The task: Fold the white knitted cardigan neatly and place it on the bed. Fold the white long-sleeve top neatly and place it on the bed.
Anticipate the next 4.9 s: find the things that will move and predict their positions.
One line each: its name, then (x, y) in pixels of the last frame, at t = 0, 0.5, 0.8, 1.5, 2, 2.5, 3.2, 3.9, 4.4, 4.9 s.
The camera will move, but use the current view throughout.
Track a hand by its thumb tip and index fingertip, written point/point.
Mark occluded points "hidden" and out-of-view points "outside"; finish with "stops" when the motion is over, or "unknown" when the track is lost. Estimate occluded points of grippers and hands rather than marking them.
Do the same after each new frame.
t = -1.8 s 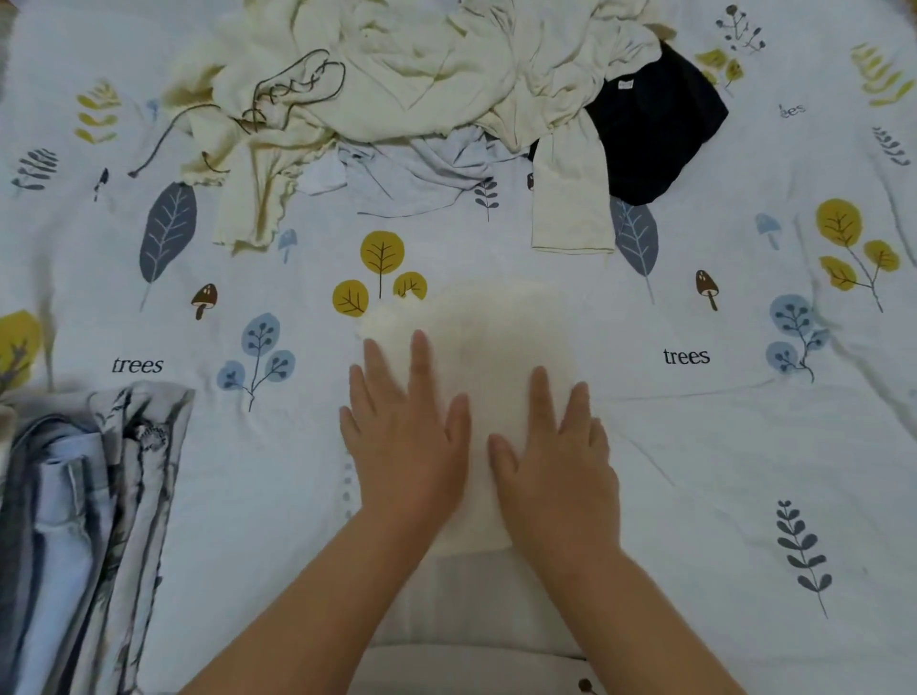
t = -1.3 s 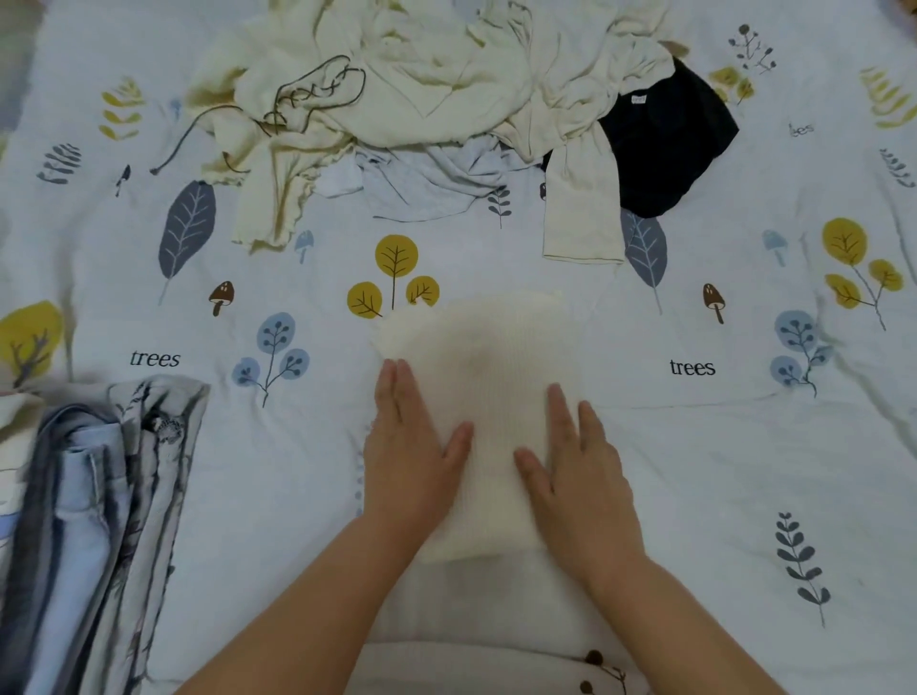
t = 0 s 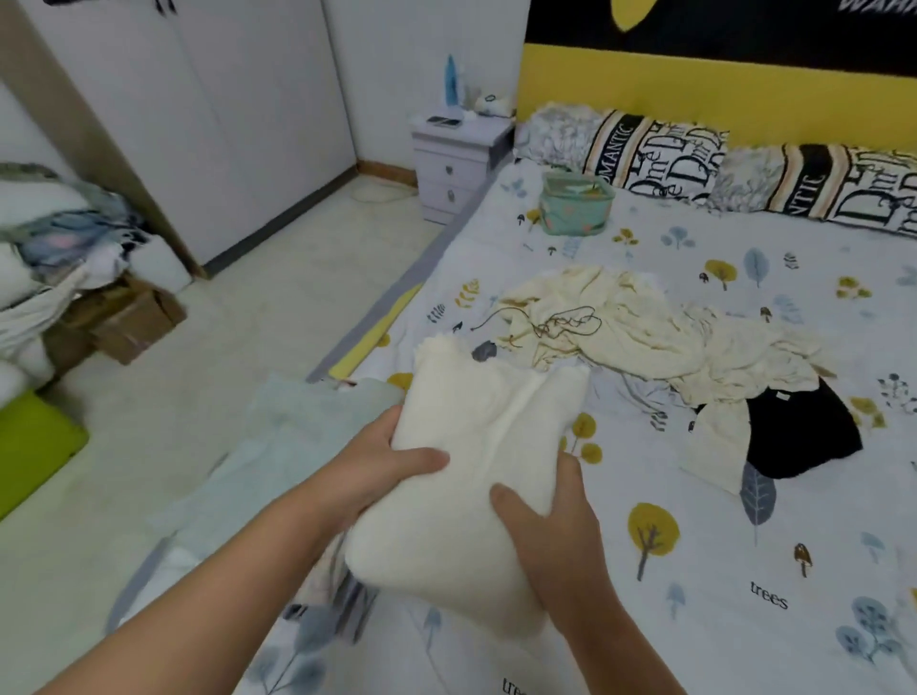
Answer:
white knitted cardigan: (466, 480) (258, 457) (279, 469) (302, 461) (302, 461) (302, 461) (302, 461) hidden hidden hidden
left hand: (451, 458)/(441, 414) (235, 429)/(248, 402) (237, 434)/(242, 437) (263, 461)/(281, 450) (273, 466)/(286, 429) (301, 469)/(325, 438) (607, 503)/(607, 466) (615, 403)/(610, 397) (572, 425)/(579, 410) (573, 416)/(577, 401)
right hand: (493, 484)/(526, 454) (263, 449)/(305, 425) (265, 466)/(329, 451) (241, 539)/(303, 487) (268, 497)/(309, 453) (325, 501)/(331, 489) (732, 550)/(716, 533) (700, 432)/(693, 421) (642, 373)/(649, 345) (656, 403)/(643, 381)

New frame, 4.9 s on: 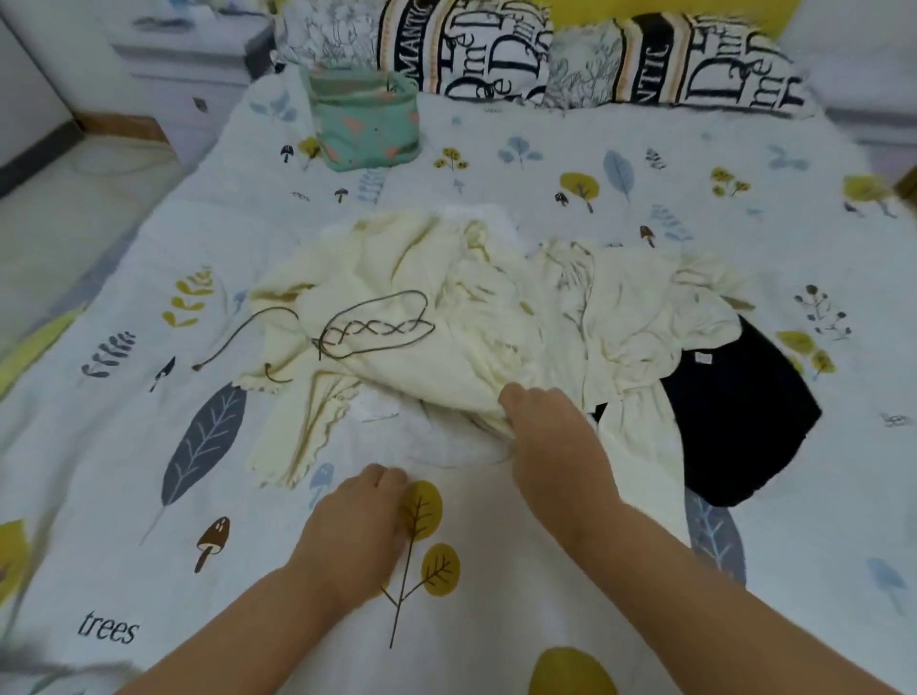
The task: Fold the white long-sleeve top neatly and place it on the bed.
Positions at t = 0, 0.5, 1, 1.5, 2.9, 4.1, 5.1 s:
cream long-sleeve top with brown lacing: (405, 322) (515, 500) hidden hidden hidden hidden hidden
left hand: (398, 510)/(405, 470) (517, 372)/(487, 396) unknown
right hand: (540, 451)/(507, 414) (766, 610)/(807, 477) unknown

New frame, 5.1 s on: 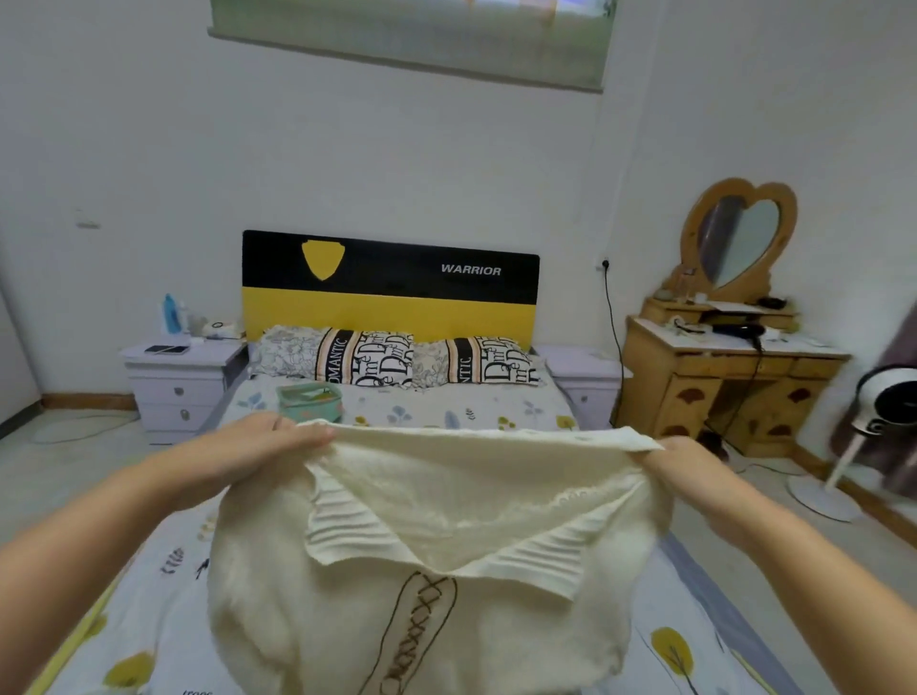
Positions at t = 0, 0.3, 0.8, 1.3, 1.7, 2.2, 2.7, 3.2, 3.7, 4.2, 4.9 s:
cream long-sleeve top with brown lacing: (430, 616) (414, 639) (419, 662) outside outside outside outside outside outside outside outside
left hand: (347, 435)/(325, 474) (280, 424)/(294, 433) (248, 469)/(251, 490) (258, 529)/(239, 575) (192, 550)/(168, 579) (319, 642)/(308, 670) (323, 617)/(320, 625) (310, 638)/(302, 653) (327, 632)/(313, 632) (373, 639)/(369, 608) outside
right hand: (620, 446)/(619, 476) (593, 530)/(600, 561) (605, 542)/(615, 564) (599, 533)/(612, 561) (635, 573)/(652, 593) (490, 637)/(508, 643) (469, 620)/(472, 619) (512, 658)/(506, 650) (483, 615)/(493, 609) (438, 625)/(446, 589) outside

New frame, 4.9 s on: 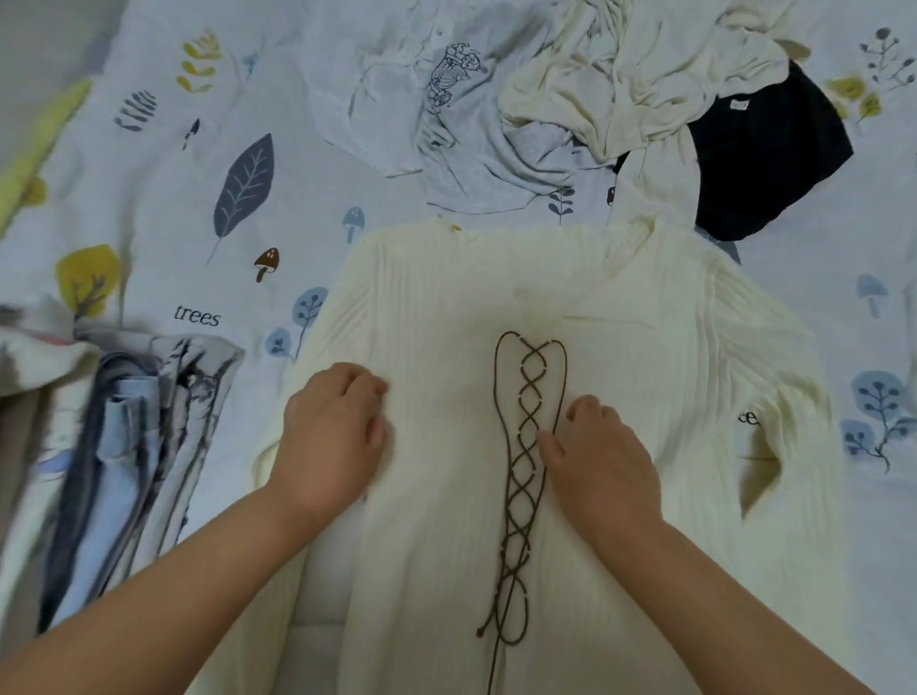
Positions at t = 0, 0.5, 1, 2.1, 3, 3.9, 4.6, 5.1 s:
cream long-sleeve top with brown lacing: (530, 466) (543, 465) (550, 486) (542, 462) (531, 484) (558, 508) (602, 575) (550, 511)
left hand: (368, 414)/(376, 398) (271, 475)/(260, 476) (398, 428)/(424, 435) (424, 262)/(387, 255) (456, 457)/(482, 414) (572, 582)/(575, 493) (663, 520)/(676, 530) (491, 464)/(501, 477)
right hand: (543, 419)/(562, 419) (589, 361)/(612, 344) (312, 603)/(316, 513) (634, 609)/(582, 560) (710, 627)/(684, 547) (589, 585)/(592, 523) outside (511, 622)/(521, 583)

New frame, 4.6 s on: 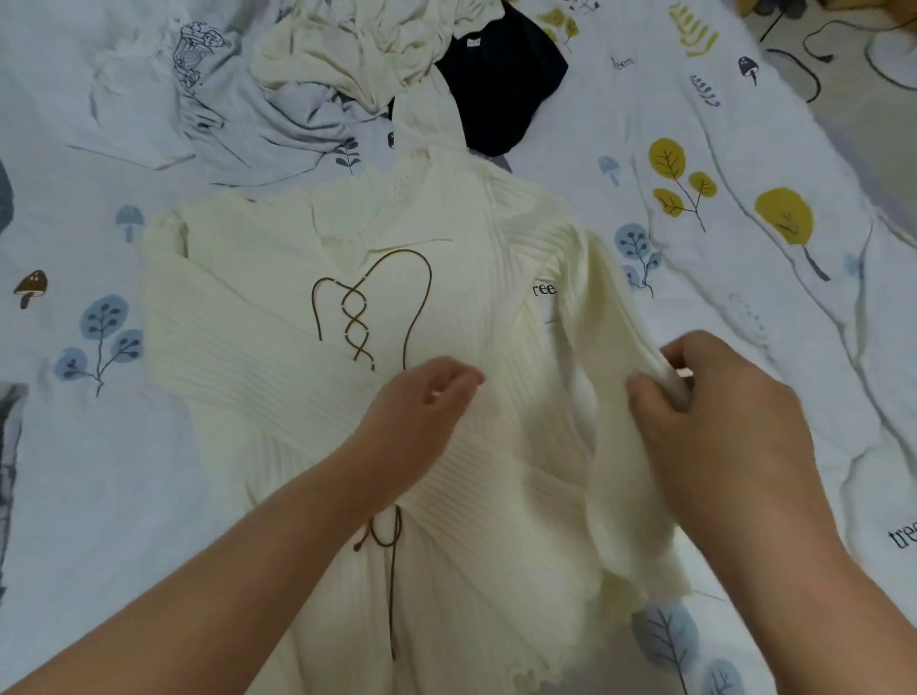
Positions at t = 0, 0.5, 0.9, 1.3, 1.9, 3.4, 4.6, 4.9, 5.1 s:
cream long-sleeve top with brown lacing: (394, 408) (383, 405) (357, 406) (358, 398) (390, 378) (387, 380) (389, 423) (383, 376) (368, 265)
left hand: (470, 369)/(488, 377) (330, 393)/(343, 401) (293, 470)/(334, 433) (288, 392)/(292, 367) (467, 215)/(459, 227) (385, 370)/(387, 322) (259, 570)/(303, 533) (217, 390)/(232, 406) (172, 252)/(194, 250)
right hand: (643, 368)/(644, 380) (376, 514)/(378, 478) (341, 519)/(334, 483) (436, 420)/(428, 405) (492, 281)/(504, 268) (410, 300)/(409, 234) (621, 540)/(552, 518) (559, 379)/(535, 388) (518, 211)/(514, 224)

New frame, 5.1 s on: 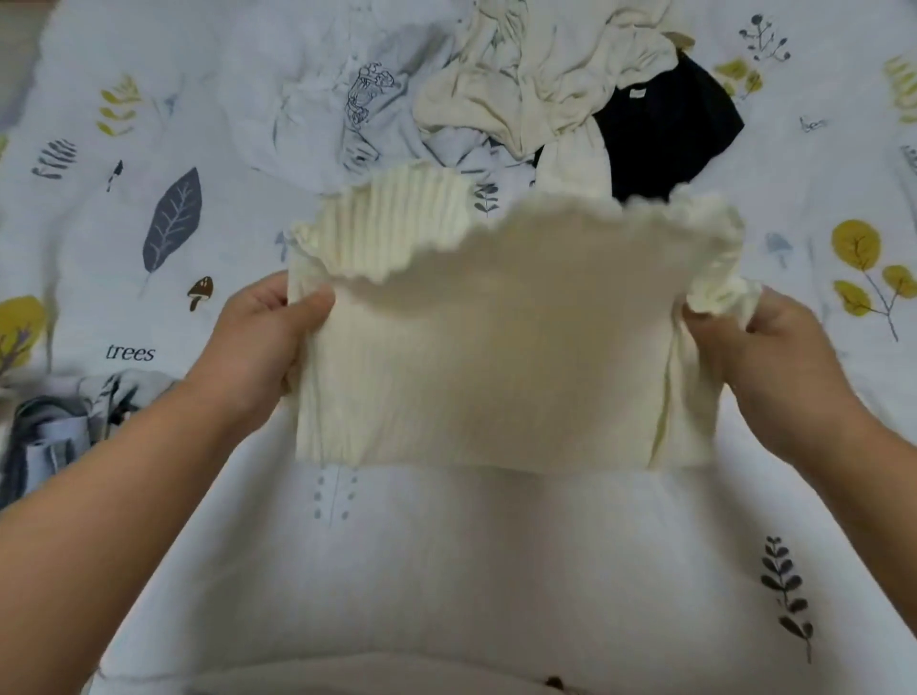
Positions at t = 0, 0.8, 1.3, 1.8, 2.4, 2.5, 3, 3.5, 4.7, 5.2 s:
cream long-sleeve top with brown lacing: (509, 344) (487, 332) (490, 326) (484, 339) (489, 360) (491, 364) (487, 369) (487, 369) (378, 359) (383, 370)
left hand: (327, 296)/(349, 303) (341, 260)/(339, 267) (323, 271)/(290, 269) (225, 351)/(236, 385) (281, 280)/(276, 313) (293, 296)/(285, 320) (413, 340)/(386, 288) (514, 441)/(498, 376) (315, 320)/(308, 273) (354, 374)/(305, 316)
right hand: (680, 307)/(671, 317) (654, 266)/(664, 285) (684, 292)/(697, 297) (718, 353)/(726, 380) (696, 294)/(688, 327) (702, 288)/(701, 306) (575, 325)/(596, 276) (627, 415)/(661, 352) (392, 331)/(400, 290) (361, 425)/(400, 351)

